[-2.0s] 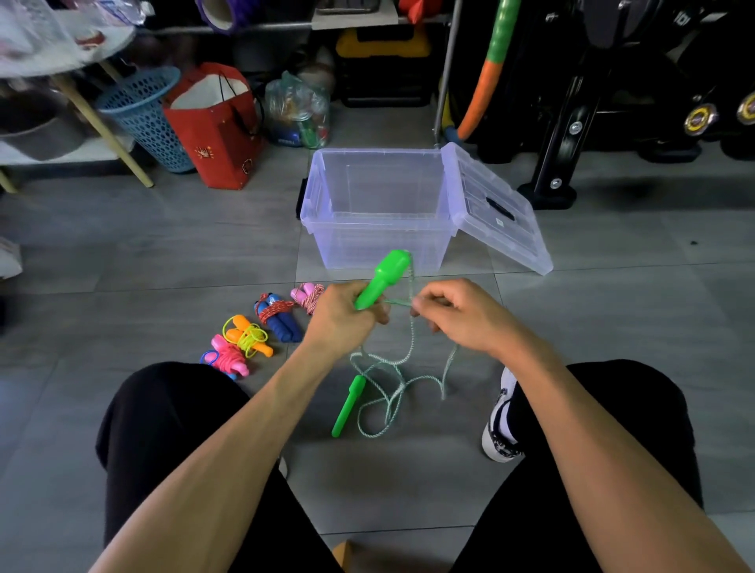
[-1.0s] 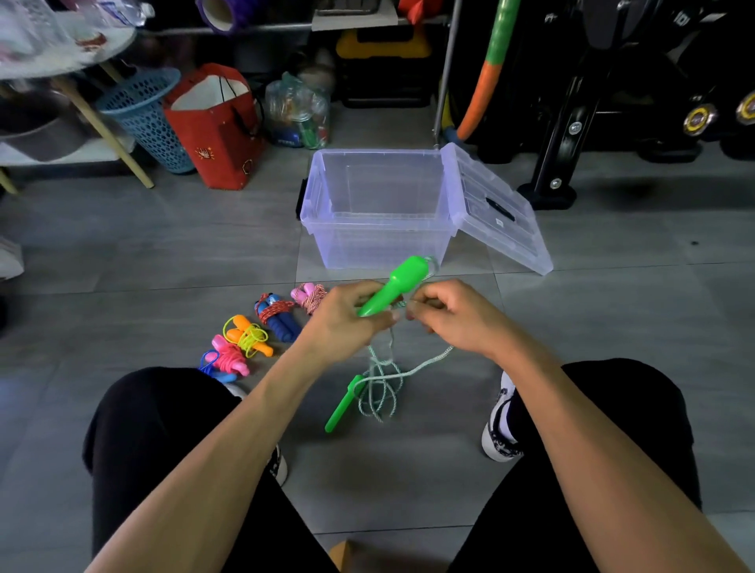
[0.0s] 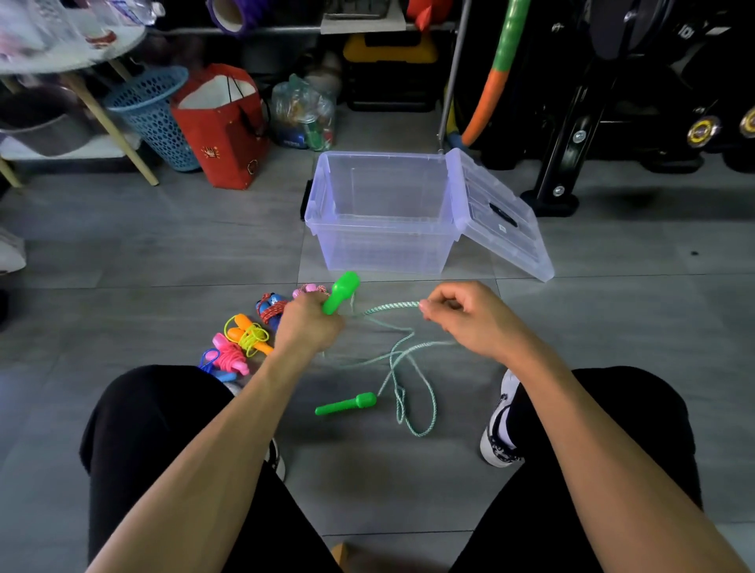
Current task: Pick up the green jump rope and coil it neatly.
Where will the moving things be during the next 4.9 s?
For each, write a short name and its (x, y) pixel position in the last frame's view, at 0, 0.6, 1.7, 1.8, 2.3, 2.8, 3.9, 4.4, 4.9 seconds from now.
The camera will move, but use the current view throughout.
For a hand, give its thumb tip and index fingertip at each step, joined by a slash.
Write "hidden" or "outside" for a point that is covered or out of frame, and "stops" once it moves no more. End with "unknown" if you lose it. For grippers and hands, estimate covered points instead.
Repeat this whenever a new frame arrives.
green jump rope: (340, 295) (347, 296) (343, 263) (386, 284) (342, 278) (367, 274) (392, 312) (396, 318) (384, 314)
left hand: (341, 320)/(338, 315) (351, 318)/(344, 314) (354, 294)/(354, 288) (397, 312)/(394, 303) (349, 305)/(352, 300) (376, 296)/(373, 298) (408, 338)/(389, 330) (413, 349)/(387, 325) (366, 324)/(353, 314)
right hand: (420, 302)/(428, 320) (417, 301)/(423, 320) (429, 298)/(433, 310) (421, 302)/(426, 315) (425, 294)/(429, 307) (420, 314)/(423, 319) (438, 269)/(451, 267) (420, 273)/(412, 291) (419, 274)/(409, 307)

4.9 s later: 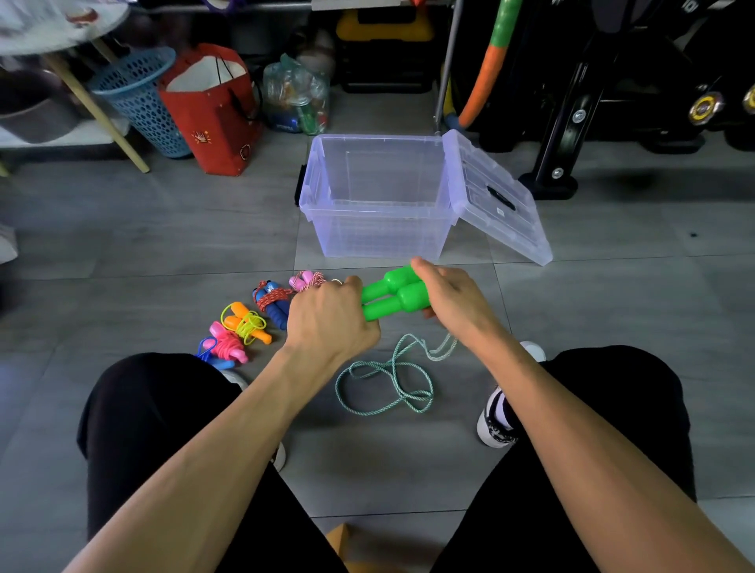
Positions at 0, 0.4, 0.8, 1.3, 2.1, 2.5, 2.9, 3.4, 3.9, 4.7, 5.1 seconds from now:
green jump rope: (380, 299) (369, 287) (341, 267) (374, 336) (369, 309) (359, 305) (382, 349) (370, 300) (380, 327) (385, 311) (363, 284)
left hand: (362, 309)/(349, 299) (385, 313)/(383, 315) (366, 282)/(359, 283) (348, 335)/(355, 322) (380, 330)/(356, 329) (354, 327)/(331, 315) (358, 339)/(360, 328) (361, 316)/(342, 311) (357, 322)/(358, 302) (362, 281)/(347, 315) (326, 250)/(319, 294)
right hand: (415, 257)/(406, 291) (420, 281)/(417, 299) (391, 298)/(399, 311) (393, 313)/(410, 315) (408, 319)/(398, 331) (386, 338)/(403, 347) (393, 308)/(408, 311) (405, 307)/(405, 326) (384, 309)/(406, 306) (390, 271)/(410, 305) (414, 255)/(424, 292)

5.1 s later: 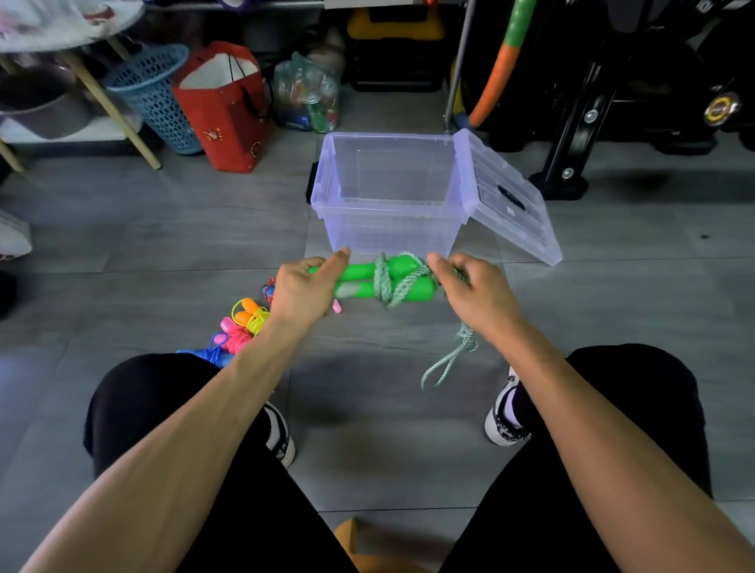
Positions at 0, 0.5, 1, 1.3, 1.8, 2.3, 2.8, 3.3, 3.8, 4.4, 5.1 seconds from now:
green jump rope: (380, 280) (381, 315) (387, 302) (360, 268) (384, 328) (358, 263) (385, 345) (352, 268) (381, 333) (369, 285) (384, 284)
left hand: (344, 246)/(335, 289) (376, 287)/(355, 301) (365, 256)/(349, 297) (315, 248)/(318, 286) (379, 285)/(354, 302) (320, 254)/(324, 287) (388, 298)/(356, 317) (320, 253)/(324, 286) (377, 289)/(351, 314) (339, 268)/(342, 292) (361, 257)/(360, 285)
right hand: (432, 253)/(440, 289) (398, 320)/(417, 331) (412, 298)/(413, 303) (366, 317)/(379, 340) (399, 285)/(417, 284) (364, 309)/(375, 332) (406, 291)/(433, 287) (368, 314)/(387, 335) (429, 274)/(438, 281) (401, 337)/(431, 345) (442, 274)/(442, 298)

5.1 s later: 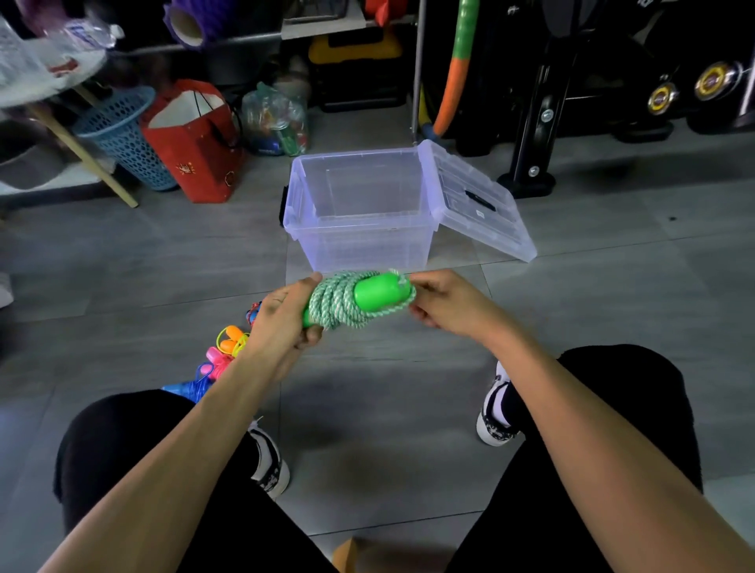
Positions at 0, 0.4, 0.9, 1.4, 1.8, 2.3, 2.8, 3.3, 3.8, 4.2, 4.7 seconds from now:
green jump rope: (344, 300) (333, 274) (347, 284) (362, 270) (378, 287) (365, 286) (372, 283) (372, 287) (370, 282) (362, 276) (373, 283)
left hand: (319, 277)/(319, 305) (306, 285)/(317, 307) (322, 293)/(335, 307) (330, 262)/(352, 297) (394, 320)/(387, 316) (381, 320)/(379, 318) (382, 323)/(376, 314) (382, 322)/(378, 315) (384, 315)/(379, 312) (378, 312)/(372, 310) (388, 319)/(381, 317)
right hand: (400, 284)/(404, 308) (390, 287)/(387, 279) (379, 268)/(381, 265) (392, 255)/(403, 244) (397, 259)/(403, 255) (384, 295)/(389, 266) (409, 286)/(398, 273) (402, 281)/(395, 282) (395, 275)/(393, 271) (399, 275)/(391, 260) (408, 262)/(406, 260)

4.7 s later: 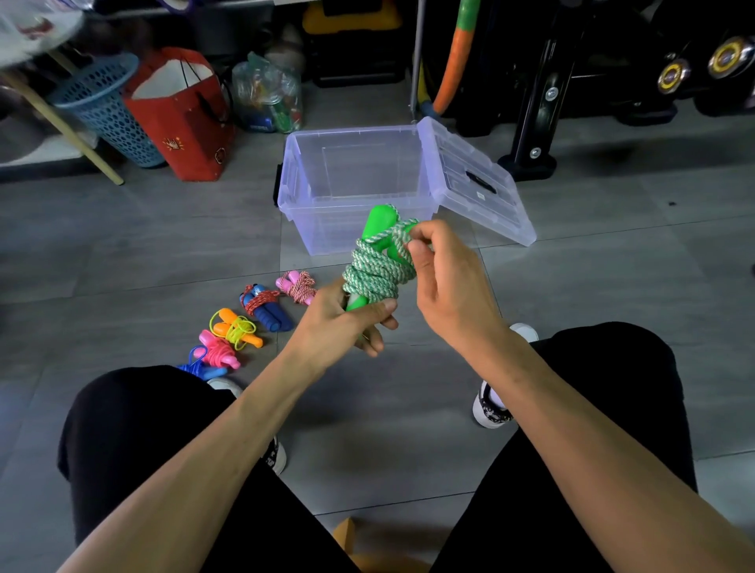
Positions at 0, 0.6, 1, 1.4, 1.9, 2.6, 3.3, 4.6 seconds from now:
green jump rope: (377, 263) (354, 249) (336, 243) (358, 253) (361, 253) (364, 253) (363, 275) (363, 270)
left hand: (392, 302)/(385, 300) (371, 272)/(362, 283) (351, 265)/(346, 277) (370, 282)/(363, 293) (379, 281)/(372, 291) (378, 281)/(372, 295) (379, 280)/(362, 258) (361, 263)/(368, 252)
right hand: (416, 241)/(412, 240) (416, 241)/(403, 247) (428, 233)/(414, 255) (409, 240)/(413, 229) (391, 257)/(391, 247) (403, 254)/(402, 256) (392, 284)/(390, 278) (383, 280)/(379, 251)

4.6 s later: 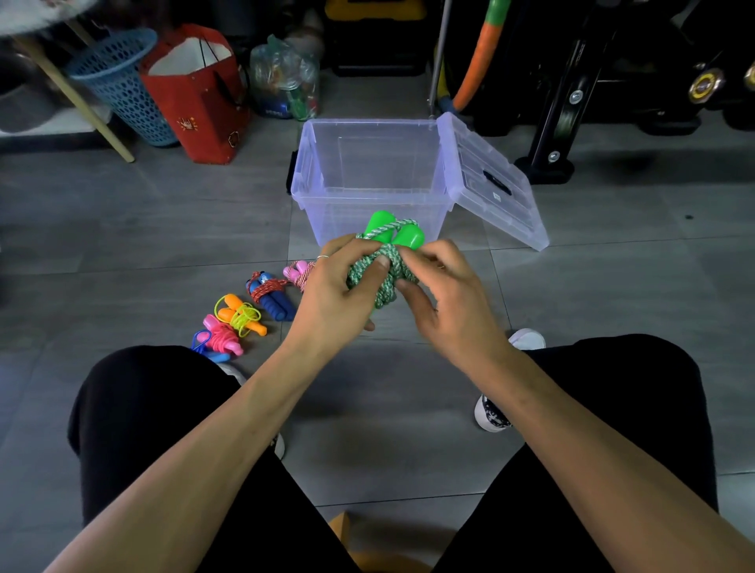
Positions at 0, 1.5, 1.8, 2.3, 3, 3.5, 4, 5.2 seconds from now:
green jump rope: (382, 265) (386, 289) (388, 271) (374, 264) (350, 254) (378, 261) (332, 254) (364, 289)
left hand: (381, 257)/(389, 246) (389, 270)/(400, 265) (389, 263)/(393, 255) (388, 246)/(386, 249) (347, 237)/(341, 236) (379, 275)/(357, 223) (339, 279)/(314, 220) (340, 275)/(342, 276)
right hand: (403, 276)/(400, 246) (400, 285)/(398, 272) (408, 263)/(419, 273) (392, 269)/(400, 254) (383, 298)/(385, 294) (387, 271)/(389, 241) (357, 273)/(343, 247) (374, 242)/(387, 223)

